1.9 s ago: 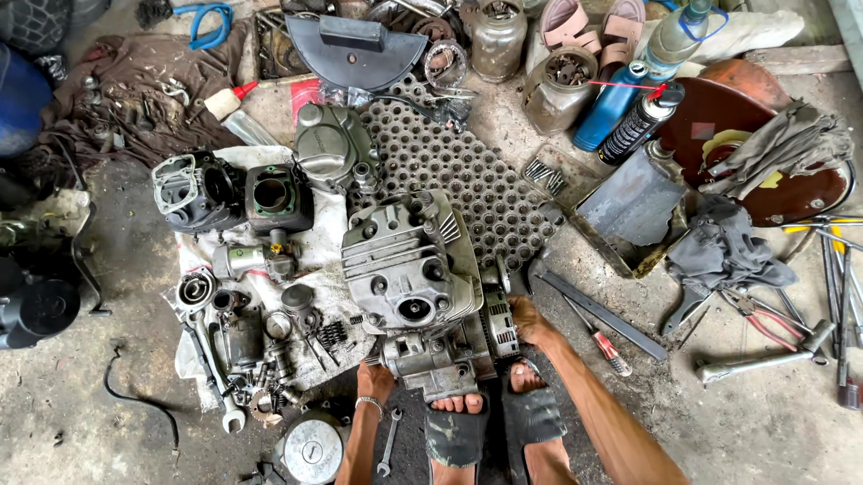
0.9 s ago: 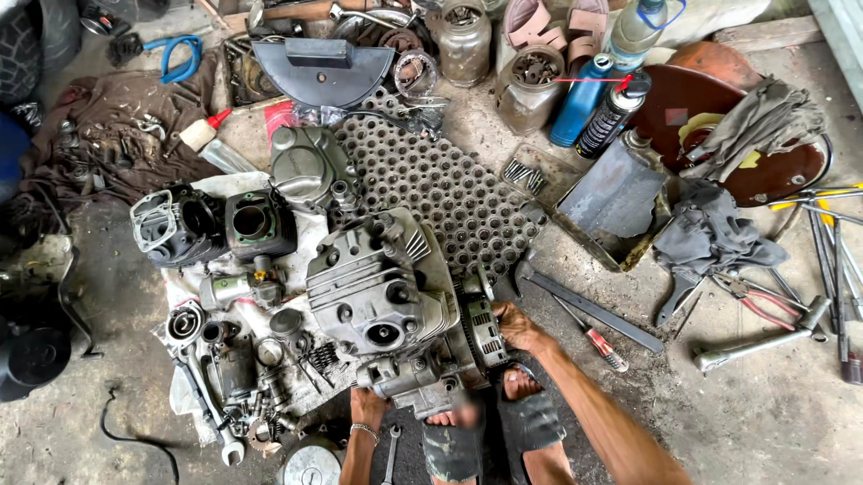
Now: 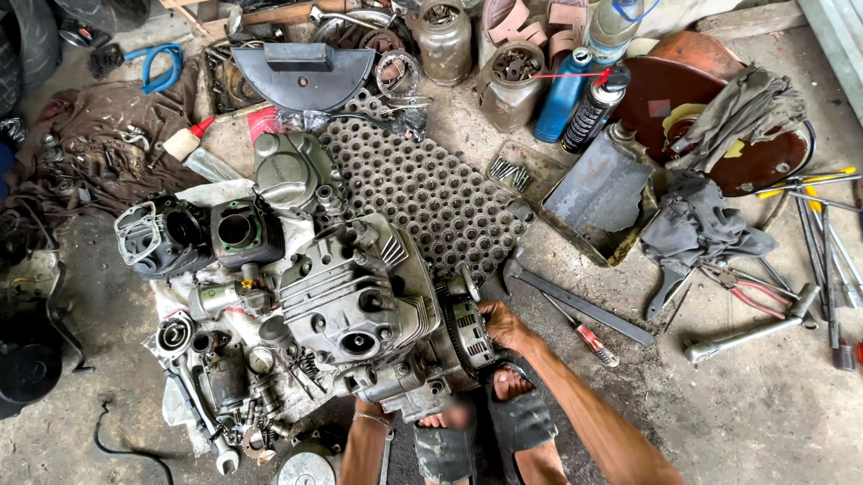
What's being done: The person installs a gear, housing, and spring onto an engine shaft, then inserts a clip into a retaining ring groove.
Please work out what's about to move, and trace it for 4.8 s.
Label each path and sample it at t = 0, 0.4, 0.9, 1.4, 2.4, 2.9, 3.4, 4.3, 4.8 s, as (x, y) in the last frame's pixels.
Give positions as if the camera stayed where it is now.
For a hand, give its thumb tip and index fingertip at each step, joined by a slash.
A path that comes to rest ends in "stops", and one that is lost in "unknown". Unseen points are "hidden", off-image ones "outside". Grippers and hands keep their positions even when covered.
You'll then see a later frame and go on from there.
left hand: (376, 407)/(374, 401) (378, 410)/(374, 399) (383, 410)/(375, 395) (383, 407)/(368, 392) (387, 358)/(380, 353) (396, 359)/(387, 355) (388, 363)/(380, 358) (381, 363)/(376, 361) (377, 363)/(361, 359)
right hand: (479, 336)/(477, 323) (484, 335)/(483, 327) (493, 336)/(485, 330) (506, 345)/(484, 324) (500, 340)/(494, 337) (504, 340)/(493, 331) (511, 344)/(497, 324) (318, 441)/(306, 432) (309, 444)/(302, 428)

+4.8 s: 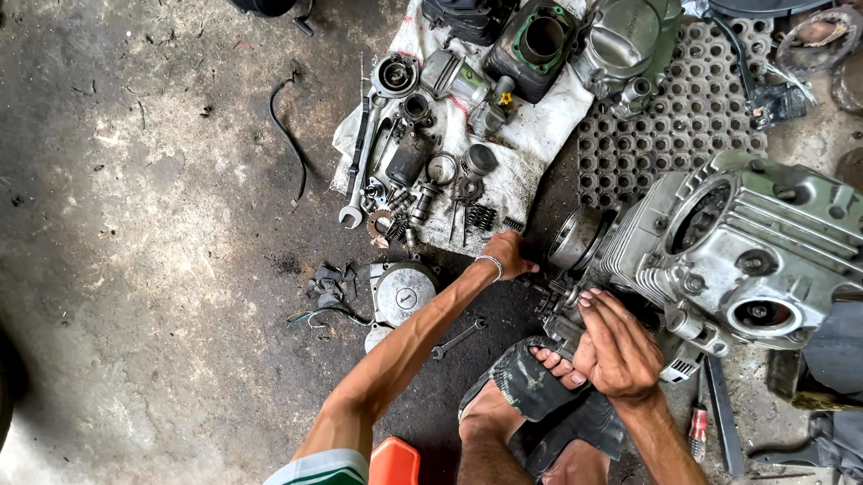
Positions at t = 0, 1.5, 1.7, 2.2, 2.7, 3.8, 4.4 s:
left hand: (539, 269)/(521, 251) (544, 275)/(539, 265) (542, 274)/(539, 262) (544, 276)/(539, 265) (545, 279)/(540, 265) (546, 274)/(539, 268) (547, 273)/(532, 263)
right hand: (588, 323)/(582, 301) (595, 319)/(582, 306) (595, 320)/(583, 308) (596, 318)/(583, 307) (598, 316)/(583, 308) stops

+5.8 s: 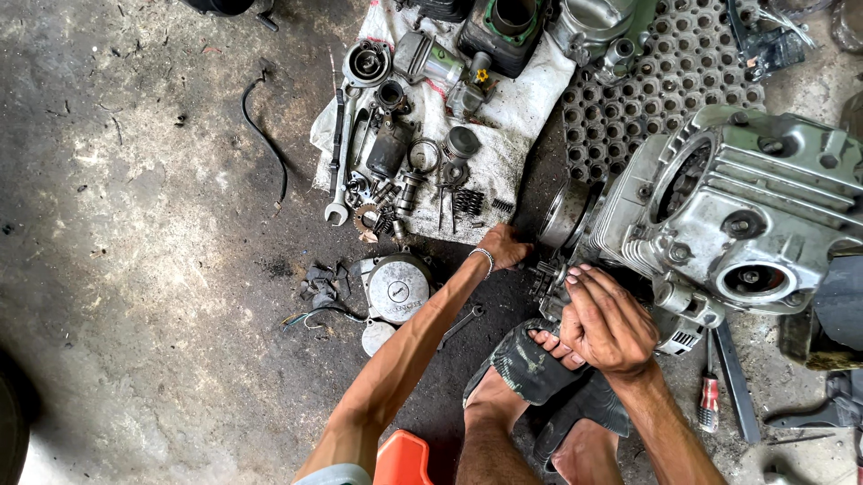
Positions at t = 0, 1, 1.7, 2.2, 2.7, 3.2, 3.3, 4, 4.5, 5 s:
right hand: (583, 288)/(564, 281) (553, 286)/(564, 262) (561, 280)/(562, 263) stops

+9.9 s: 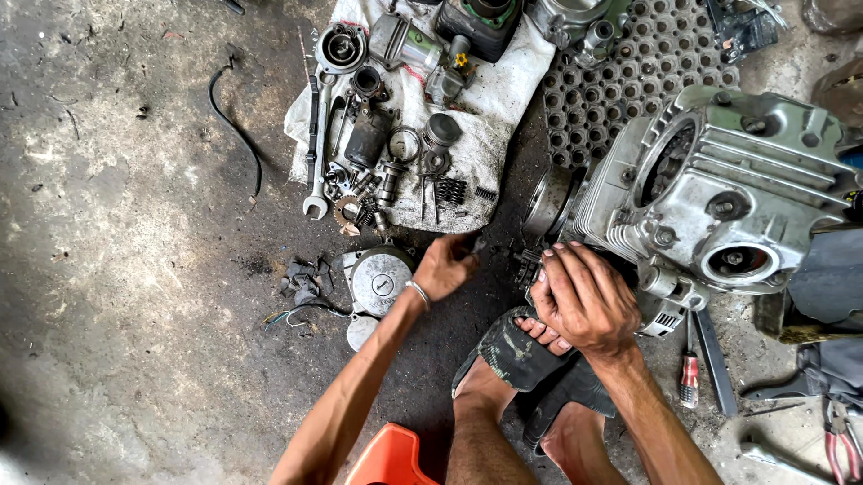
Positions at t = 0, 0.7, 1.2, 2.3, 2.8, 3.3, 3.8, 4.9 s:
left hand: (483, 260)/(485, 244) (480, 233)/(492, 207) (485, 225)/(475, 232) (817, 422)/(801, 399) (711, 411)/(729, 359) (716, 424)/(738, 382) (700, 432)/(717, 387) outside
right hand: (546, 270)/(543, 255) (543, 268)/(543, 252) (547, 276)/(550, 259) (817, 434)/(831, 429) outside outside/(834, 484) (855, 473)/(855, 476) outside

